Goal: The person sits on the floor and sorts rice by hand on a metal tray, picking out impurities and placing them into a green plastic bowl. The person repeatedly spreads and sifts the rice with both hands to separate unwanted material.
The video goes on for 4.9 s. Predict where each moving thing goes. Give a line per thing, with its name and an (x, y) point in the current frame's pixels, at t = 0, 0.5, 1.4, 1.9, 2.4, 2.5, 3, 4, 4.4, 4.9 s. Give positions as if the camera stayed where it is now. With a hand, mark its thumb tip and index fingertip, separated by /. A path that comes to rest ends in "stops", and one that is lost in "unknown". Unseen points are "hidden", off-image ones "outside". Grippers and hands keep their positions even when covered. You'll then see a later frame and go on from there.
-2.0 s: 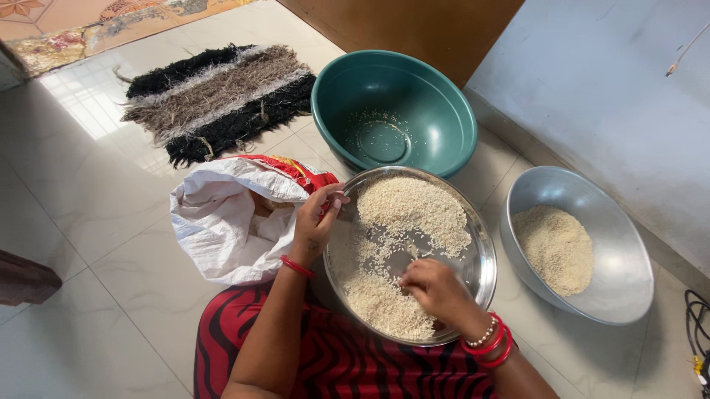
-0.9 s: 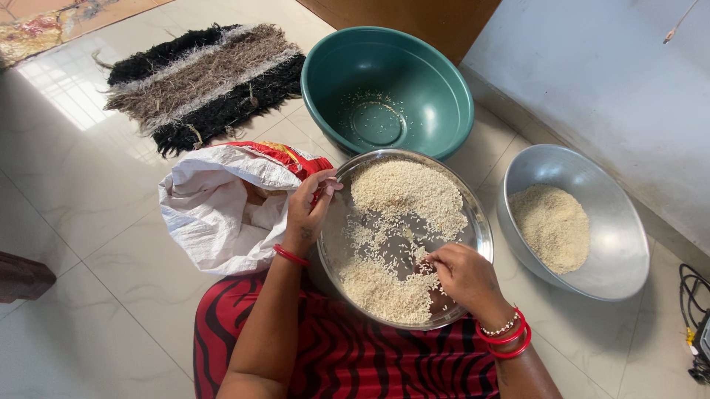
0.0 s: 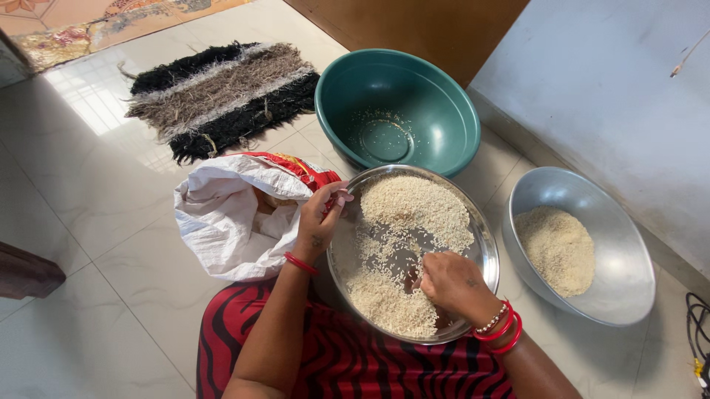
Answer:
right hand: (425, 276)/(435, 275) (419, 236)/(410, 229) (417, 248)/(410, 246) (421, 248)/(411, 247) (420, 242)/(415, 244) (418, 240)/(414, 242) (406, 239)/(415, 240) (478, 185)/(474, 182) (412, 246)/(406, 247) (405, 239)/(407, 242)

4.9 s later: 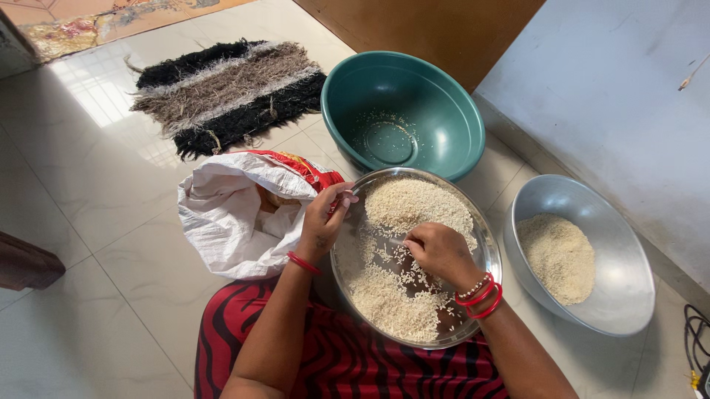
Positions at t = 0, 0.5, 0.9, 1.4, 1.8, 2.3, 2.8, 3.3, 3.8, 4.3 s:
round steel tray with rice: (416, 258) (416, 259) (416, 258) (416, 258) (415, 258) (408, 254) (411, 255) (405, 262) (406, 256) (398, 256)
left hand: (347, 200)/(351, 185) (347, 201)/(352, 186) (347, 202)/(351, 186) (345, 204)/(350, 189) (345, 209)/(348, 193) (344, 210)/(350, 189) (358, 200)/(363, 185) (359, 207)/(363, 191) (358, 210)/(357, 195) (417, 309)/(417, 299)
right hand: (409, 243)/(411, 246) (411, 242)/(416, 246) (450, 219)/(450, 214) (450, 275)/(437, 265) (447, 280)/(435, 273) (472, 244)/(466, 242) (477, 264)/(474, 264) (452, 199)/(451, 190) (440, 200)/(445, 185) (437, 202)/(444, 186)

